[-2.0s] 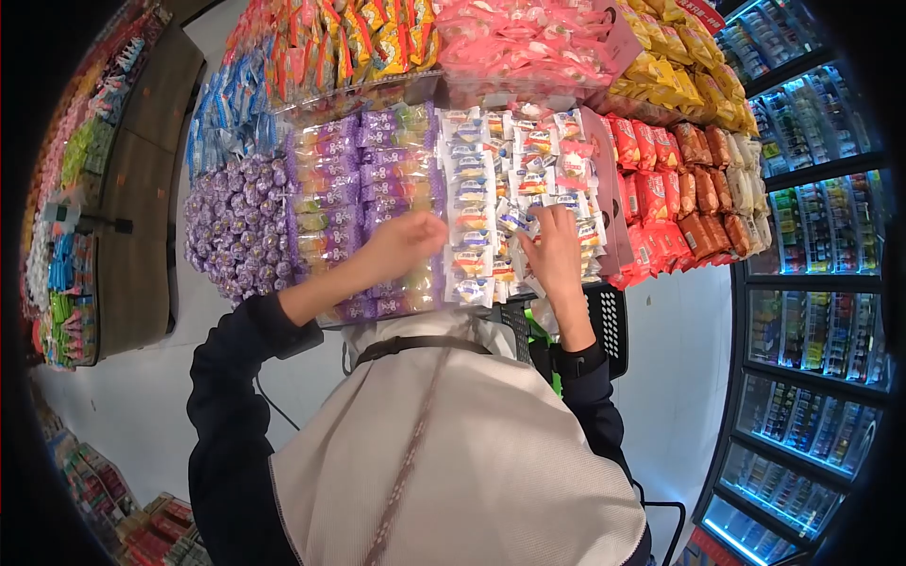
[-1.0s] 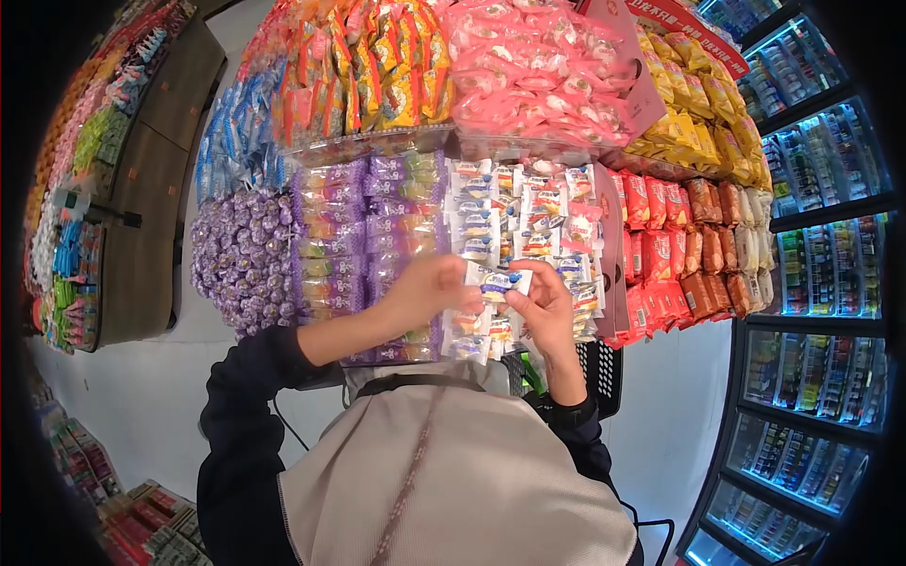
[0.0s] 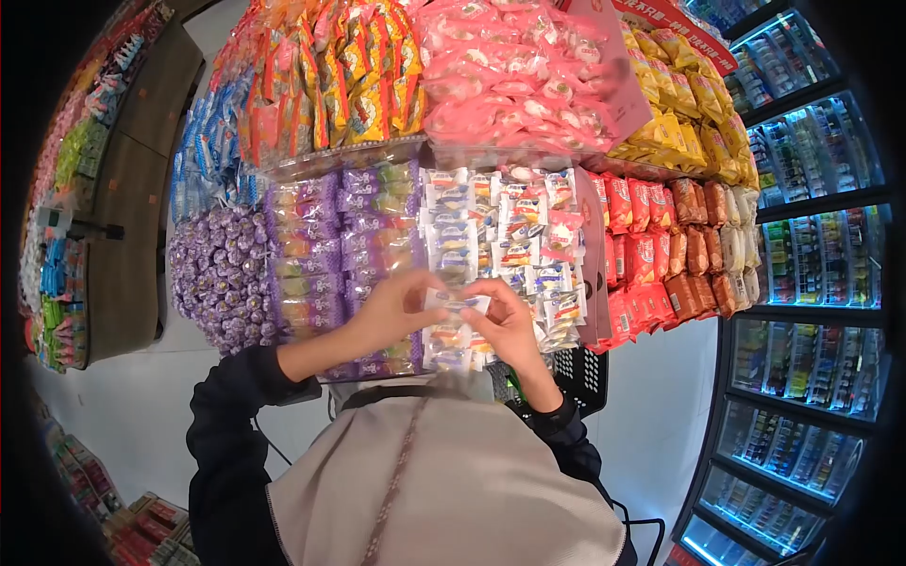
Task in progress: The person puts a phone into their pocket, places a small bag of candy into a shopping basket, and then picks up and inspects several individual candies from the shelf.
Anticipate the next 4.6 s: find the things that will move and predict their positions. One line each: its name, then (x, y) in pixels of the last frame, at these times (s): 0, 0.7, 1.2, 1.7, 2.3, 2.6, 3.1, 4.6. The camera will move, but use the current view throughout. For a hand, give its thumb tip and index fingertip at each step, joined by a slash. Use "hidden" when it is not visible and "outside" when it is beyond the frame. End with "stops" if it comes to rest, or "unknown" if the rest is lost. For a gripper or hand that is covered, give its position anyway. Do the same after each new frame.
white and blue candy packet: (457, 303) (411, 282) (416, 285) (417, 277) (409, 276) (430, 296) (439, 315) (556, 276)
pink candy packet: (520, 174) (526, 172) (521, 172) (542, 61) (555, 71) hidden hidden hidden
left hand: (441, 313)/(438, 293) (400, 293)/(397, 272) (405, 295)/(402, 276) (406, 289)/(402, 268) (397, 289)/(393, 268) (412, 305)/(411, 286) (425, 322)/(424, 308) (526, 255)/(524, 230)
right hand: (464, 313)/(464, 291) (536, 179)/(543, 165) (537, 178)/(542, 174) (557, 70)/(563, 69) (542, 97)/(544, 84) (436, 310)/(438, 283) (445, 326)/(447, 302) (566, 273)/(567, 260)

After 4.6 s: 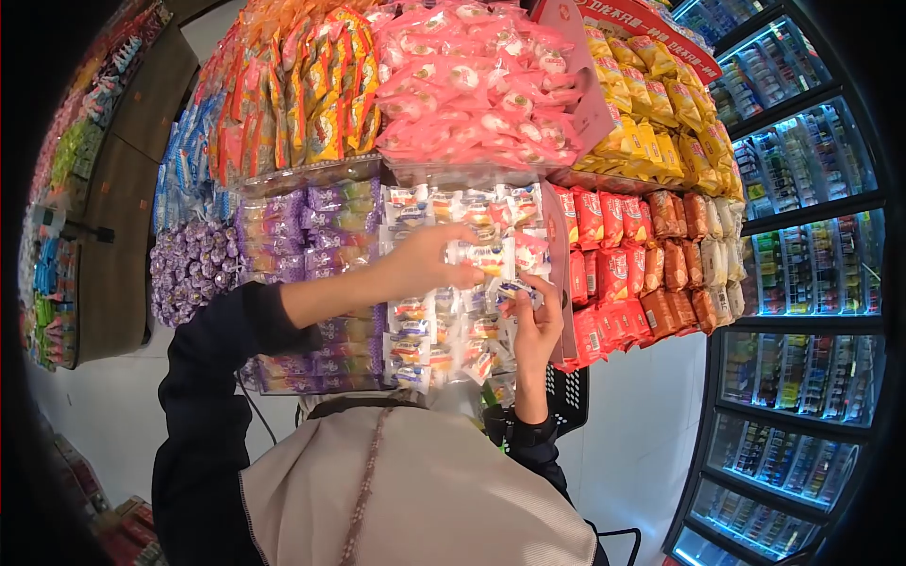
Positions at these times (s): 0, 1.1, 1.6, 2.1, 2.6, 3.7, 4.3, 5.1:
white and blue candy packet: (512, 294) (506, 294) (505, 293) (500, 299) (492, 294) (453, 307) (448, 310) (471, 219)
white and orange candy packet: (486, 262) (466, 293) (474, 280) (458, 187) (454, 197) stops
left hand: (476, 274)/(477, 248) (445, 298)/(453, 290) (455, 303)/(467, 278) (455, 209)/(468, 195) (473, 255)/(476, 235) (424, 303)/(430, 296) (422, 309)/(425, 302) (372, 305)/(376, 289)
right hand: (523, 292)/(524, 278) (484, 305)/(485, 307) (489, 304)/(485, 304) (518, 308)/(507, 306) (510, 305)/(501, 296) (476, 313)/(478, 294) (467, 318)/(474, 295) (492, 220)/(505, 209)

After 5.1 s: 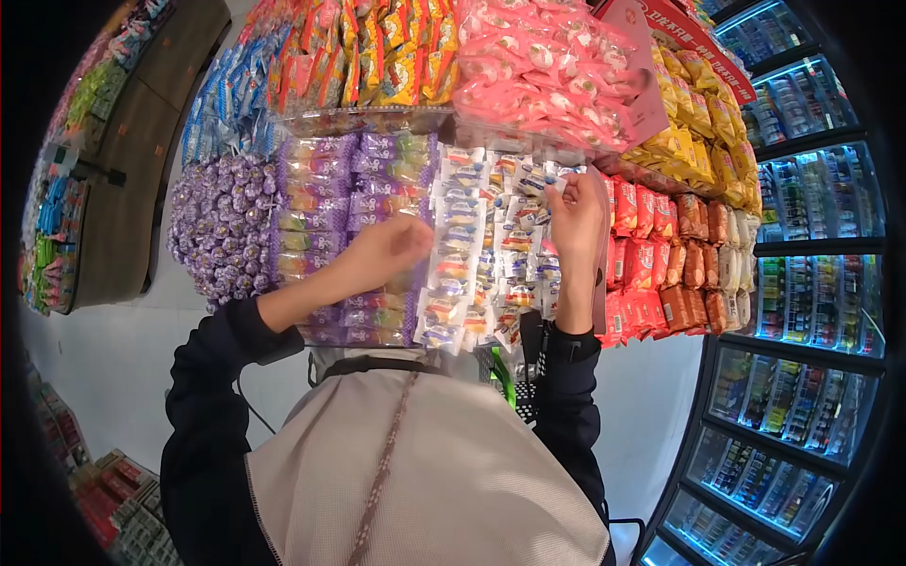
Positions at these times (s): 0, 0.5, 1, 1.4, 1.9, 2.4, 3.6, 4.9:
white and blue candy packet: (538, 183) (525, 177) (511, 182) stops
pink candy packet: hidden hidden hidden hidden (565, 229) (575, 224) (486, 269) (481, 270)
left hand: (425, 254)/(430, 238) (421, 265)/(427, 253) (425, 267)/(433, 255) (429, 266)/(435, 254) (433, 266)/(439, 256) (427, 261)/(433, 249) (474, 244)/(477, 246) (474, 240)/(478, 244)
right hand: (549, 190)/(562, 182) (538, 179)/(550, 169) (516, 182)/(531, 175) (535, 182)/(555, 178) (584, 223)/(595, 214) (578, 226)/(589, 215) (502, 284)/(503, 270) (493, 292)/(504, 274)

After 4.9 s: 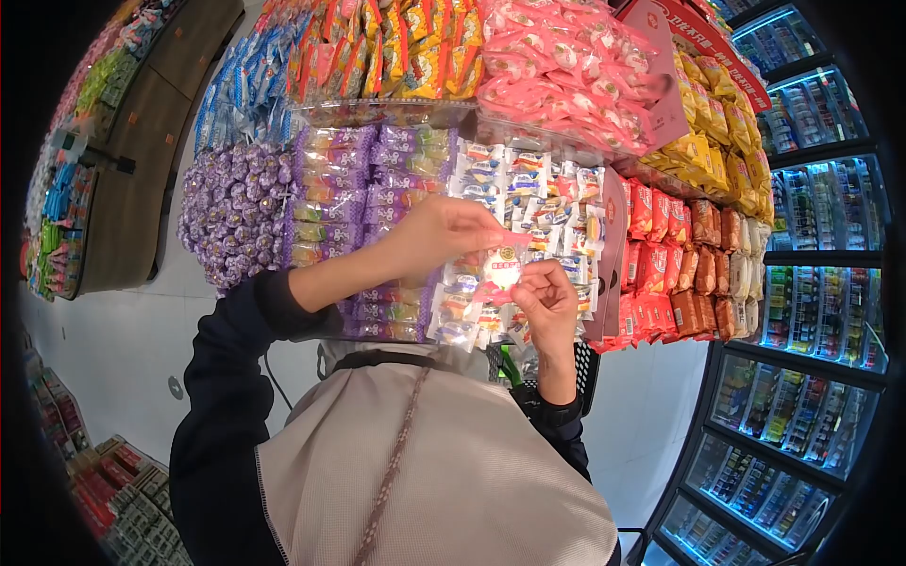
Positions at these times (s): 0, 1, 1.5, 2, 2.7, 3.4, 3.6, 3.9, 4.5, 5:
pink candy packet: (501, 267) outside outside hidden hidden hidden hidden hidden hidden hidden
white and blue candy packet: hidden hidden hidden hidden hidden (592, 220) (609, 225) (523, 265) (499, 264) (497, 272)
left hand: (497, 238)/(499, 242) outside (564, 3)/outside (474, 181)/(480, 158) (444, 242)/(450, 224) (449, 260)/(458, 241) (452, 249)/(457, 232) (488, 260)/(494, 246) (477, 263)/(479, 242) (472, 270)/(479, 252)
right hand: (512, 291)/(524, 273) (542, 265)/(536, 254) (554, 270)/(546, 262) (547, 282)/(545, 274) (599, 249)/(609, 236) (601, 233)/(606, 232) (612, 238)/(620, 227) (532, 280)/(537, 261) (514, 277)/(517, 260) (513, 280)/(520, 268)

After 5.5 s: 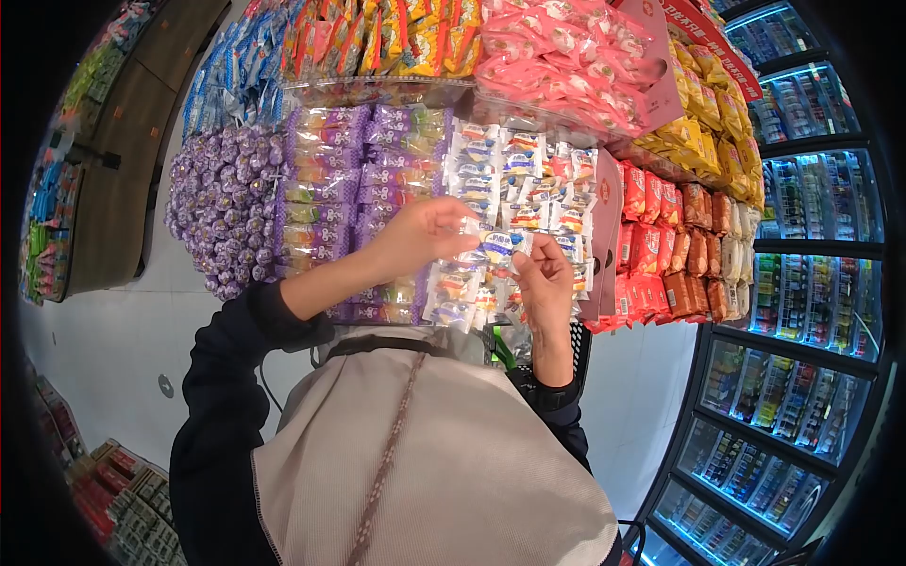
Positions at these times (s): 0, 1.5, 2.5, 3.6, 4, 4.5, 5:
white and blue candy packet: (498, 245) (437, 224) (438, 230) (534, 162) (532, 166) stops
white and red candy packet: hidden hidden (568, 217) (539, 203) (538, 211) stops
left hand: (475, 244)/(476, 228) (430, 241)/(436, 207) (431, 247)/(434, 213) (525, 187)/(528, 157) (521, 183)/(532, 160) (518, 191)/(535, 170) (515, 201)/(525, 175)
right hand: (515, 254)/(518, 239) (533, 228)/(530, 202) (585, 228)/(586, 208) (559, 203)/(557, 199) (559, 214)/(556, 207) stops

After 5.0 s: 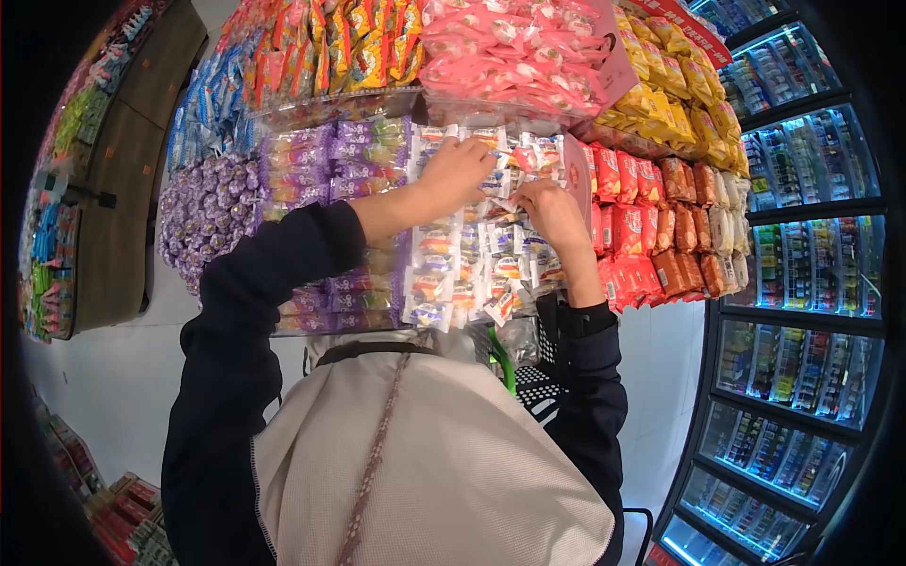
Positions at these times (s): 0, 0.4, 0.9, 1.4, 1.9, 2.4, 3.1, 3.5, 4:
white and red candy packet: (505, 207) (531, 195) (550, 185) (543, 221) (550, 224) (546, 233) (554, 236) (558, 240) (520, 248)
left hand: (479, 196)/(485, 168) (457, 167)/(465, 145) (479, 185)/(491, 173) (466, 192)/(477, 178) (475, 191)/(486, 178) (425, 199)/(432, 170) (431, 188)/(445, 173) (487, 210)/(500, 207) (516, 222)/(511, 219)
right hand: (525, 201)/(522, 198) (556, 199)/(548, 191) (565, 194)/(565, 194) (561, 228)/(554, 211) (555, 229)/(559, 219) (548, 239)/(557, 235) (556, 241)/(564, 235) (563, 246)/(566, 232) (527, 260)/(534, 231)

